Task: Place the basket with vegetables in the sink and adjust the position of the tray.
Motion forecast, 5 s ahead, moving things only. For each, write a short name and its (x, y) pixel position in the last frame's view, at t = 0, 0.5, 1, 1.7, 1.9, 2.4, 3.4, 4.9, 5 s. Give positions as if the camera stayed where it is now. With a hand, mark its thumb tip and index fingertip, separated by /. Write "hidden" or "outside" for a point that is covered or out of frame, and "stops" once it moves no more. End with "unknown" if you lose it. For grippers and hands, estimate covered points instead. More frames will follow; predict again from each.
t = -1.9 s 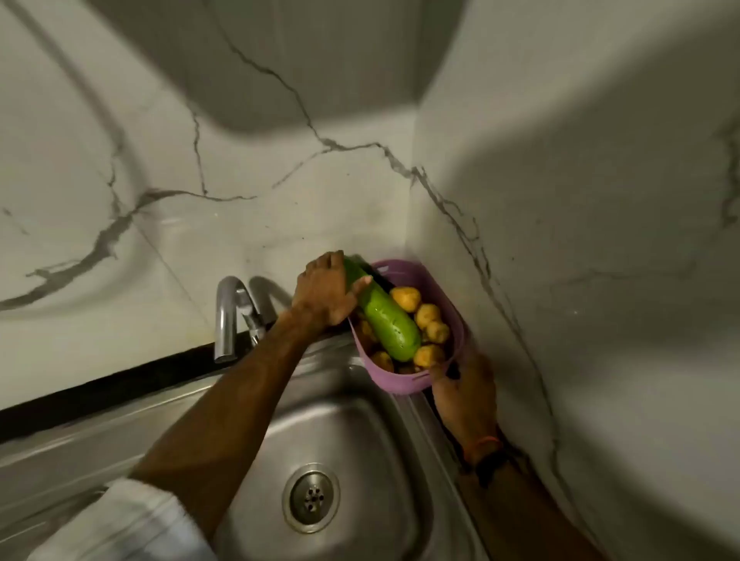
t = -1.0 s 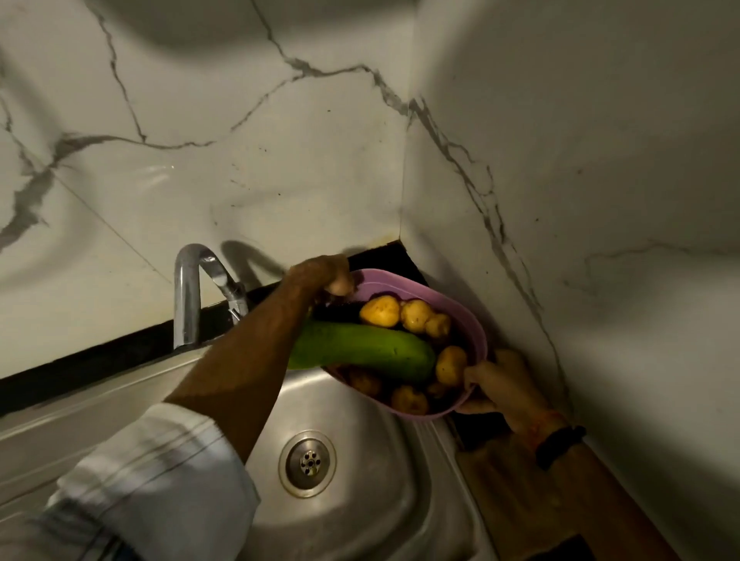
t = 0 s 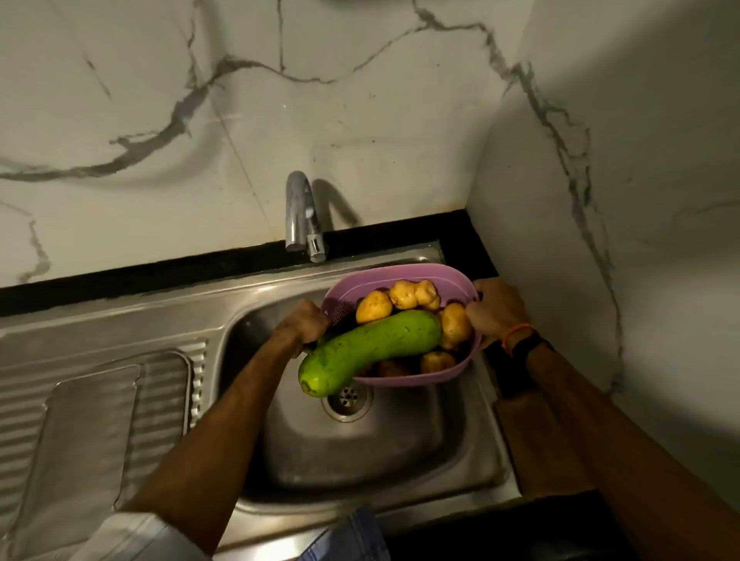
purple plastic basket with potatoes: (399, 325) (344, 363) (345, 360) (340, 349) stops
green bottle gourd: (369, 345) (316, 389) (321, 382) (318, 369) (316, 367) (308, 375) stops
steel mesh tray: (92, 453) (92, 453) (92, 453) (92, 453) (92, 453) (92, 453) (83, 477) (79, 473) (78, 472)
left hand: (329, 318)/(327, 333) (276, 363)/(270, 375) (281, 362)/(273, 367) (279, 352)/(280, 363) (277, 364)/(274, 378) (177, 400)/(172, 394) (24, 473)/(7, 492) outside outside
right hand: (464, 310)/(460, 310) (398, 346)/(391, 340) (394, 339)/(385, 332) (381, 341)/(385, 327) (374, 341)/(380, 330) (286, 377)/(274, 361) (107, 447)/(162, 460) (144, 463)/(149, 435) (142, 459)/(152, 429)

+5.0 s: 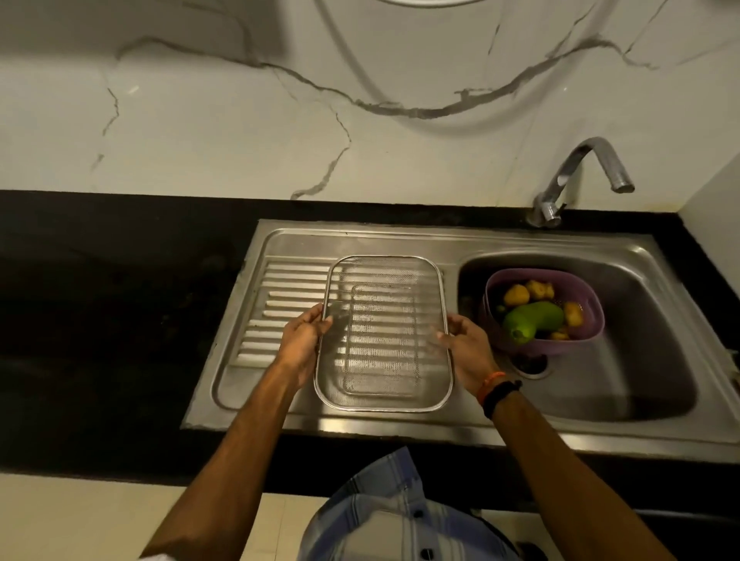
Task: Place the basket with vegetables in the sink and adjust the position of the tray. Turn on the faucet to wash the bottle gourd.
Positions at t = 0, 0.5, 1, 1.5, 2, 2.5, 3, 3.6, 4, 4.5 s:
green bottle gourd: (532, 318) (532, 318) (532, 318) (532, 318) (544, 310) (538, 315) (537, 310) (559, 289) (552, 293) (557, 299)
left hand: (332, 326)/(339, 311) (336, 320)/(334, 312) (460, 284)/(455, 273) (546, 299)/(526, 291) (564, 310)/(544, 292) (551, 323)/(530, 292) (562, 305)/(535, 291) (579, 276)/(551, 258) (561, 279)/(547, 259) (567, 285)/(549, 267)
right hand: (434, 337)/(434, 319) (443, 341)/(444, 323) (534, 296)/(540, 283) (581, 257)/(586, 241) (550, 229)/(555, 204) (546, 221)/(541, 209) (564, 240)/(567, 223) (562, 246)/(570, 235) (557, 254)/(562, 240) (565, 278)/(558, 261)

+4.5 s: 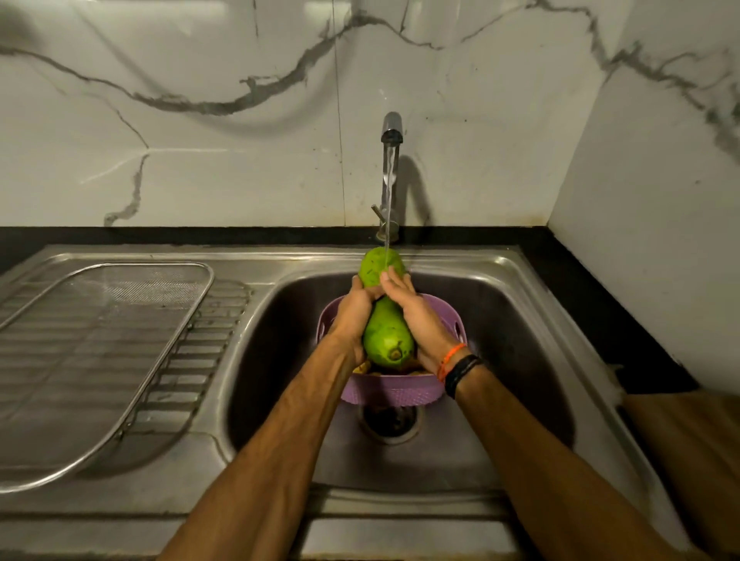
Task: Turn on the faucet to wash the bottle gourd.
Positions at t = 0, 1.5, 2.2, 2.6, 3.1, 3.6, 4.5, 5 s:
green bottle gourd: (386, 312) (383, 319) (389, 324) (386, 319) (385, 323) (385, 324) (385, 331) (378, 326)
left hand: (389, 290)/(378, 275) (388, 301)/(383, 281) (393, 309)/(386, 287) (388, 301)/(386, 278) (371, 291)/(377, 297) (373, 282)/(380, 274) (375, 286)/(366, 266) (374, 279)/(367, 260)
right hand: (376, 276)/(386, 266) (356, 268)/(384, 254) (363, 269)/(390, 254) (360, 266)/(390, 256) (354, 299)/(386, 264) (375, 280)/(386, 256) (360, 264)/(388, 256) (353, 274)/(378, 257)

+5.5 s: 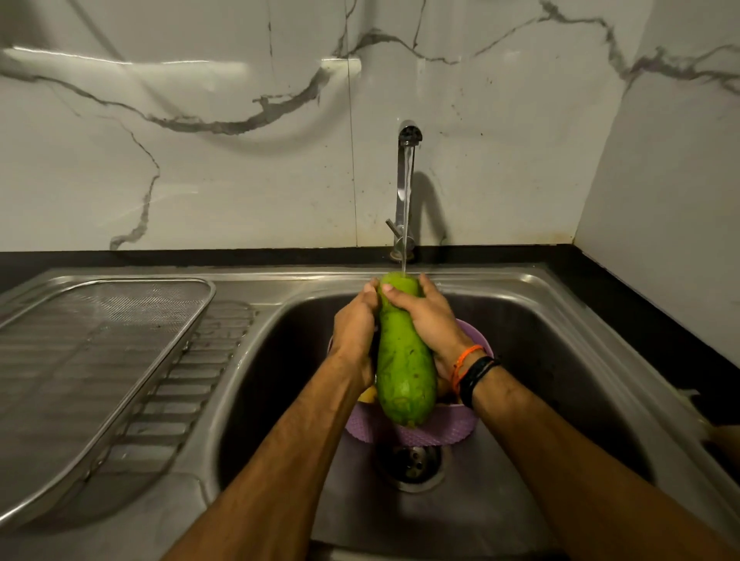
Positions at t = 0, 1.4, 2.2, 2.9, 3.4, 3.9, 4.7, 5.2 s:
green bottle gourd: (404, 349) (390, 349) (390, 356) (394, 357) (399, 332) (397, 342) (388, 340) (394, 339)
left hand: (383, 287)/(391, 288) (398, 297)/(378, 277) (394, 307)/(373, 282) (403, 305)/(382, 279) (394, 291)/(396, 296) (398, 303)/(380, 288) (388, 304)/(377, 292) (398, 301)/(377, 283)
right hand: (378, 286)/(409, 272) (383, 277)/(393, 268) (371, 276)/(390, 268) (376, 271)/(393, 268) (402, 288)/(411, 277) (397, 289)/(398, 267) (386, 297)/(393, 279) (394, 290)/(403, 271)

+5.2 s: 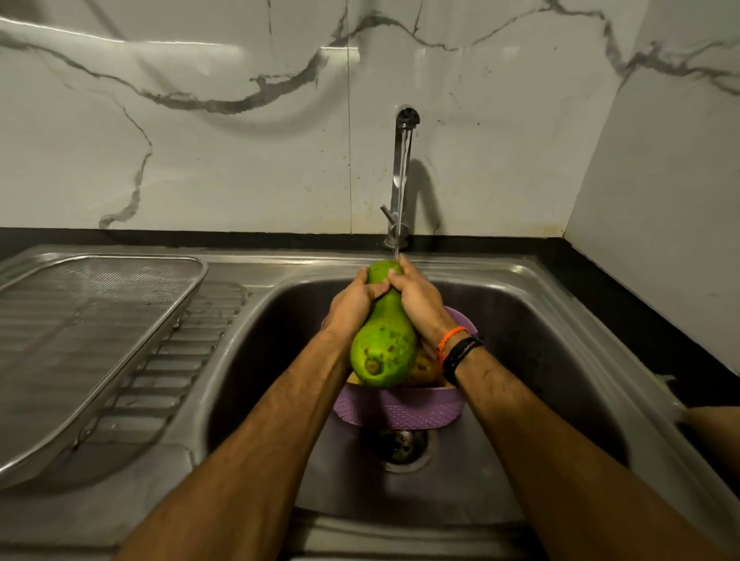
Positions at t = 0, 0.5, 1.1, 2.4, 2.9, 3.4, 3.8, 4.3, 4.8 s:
green bottle gourd: (385, 323) (390, 333) (392, 328) (396, 335) (391, 330) (395, 338) (383, 348) stops
left hand: (390, 284)/(369, 268) (389, 292)/(377, 274) (381, 291)/(370, 269) (382, 271)/(389, 271) (379, 273)/(386, 273) (395, 287)/(407, 274) (411, 328)/(390, 278) (406, 324)/(380, 276) (414, 325)/(380, 270)
right hand: (386, 275)/(396, 257) (385, 274)/(392, 260) (373, 285)/(393, 266) (366, 265)/(397, 259) (355, 270)/(382, 263) (381, 260)/(408, 249) (378, 258)/(387, 236) (364, 258)/(380, 242) (365, 253)/(385, 240)

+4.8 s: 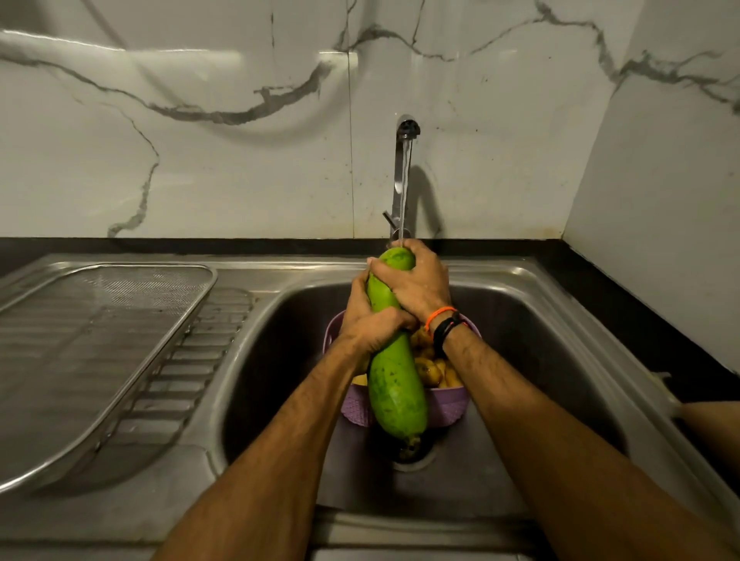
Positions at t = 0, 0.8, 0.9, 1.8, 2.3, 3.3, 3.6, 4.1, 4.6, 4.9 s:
green bottle gourd: (391, 347) (393, 347) (393, 347) (396, 344) (397, 346) (392, 345) (390, 347) (393, 346) (389, 334) (392, 305)
left hand: (419, 327)/(384, 274) (414, 329)/(386, 276) (415, 327)/(386, 272) (415, 322)/(386, 274) (422, 326)/(397, 283) (417, 325)/(384, 274) (413, 328)/(391, 283) (413, 325)/(384, 275) (427, 323)/(384, 288) (402, 316)/(383, 295)
right hand: (369, 258)/(389, 245) (364, 262)/(381, 253) (366, 263)/(381, 253) (365, 256)/(389, 252) (375, 258)/(386, 248) (365, 259)/(394, 246) (364, 265)/(376, 259) (368, 257)/(392, 255) (396, 257)/(412, 268) (433, 244)/(438, 262)

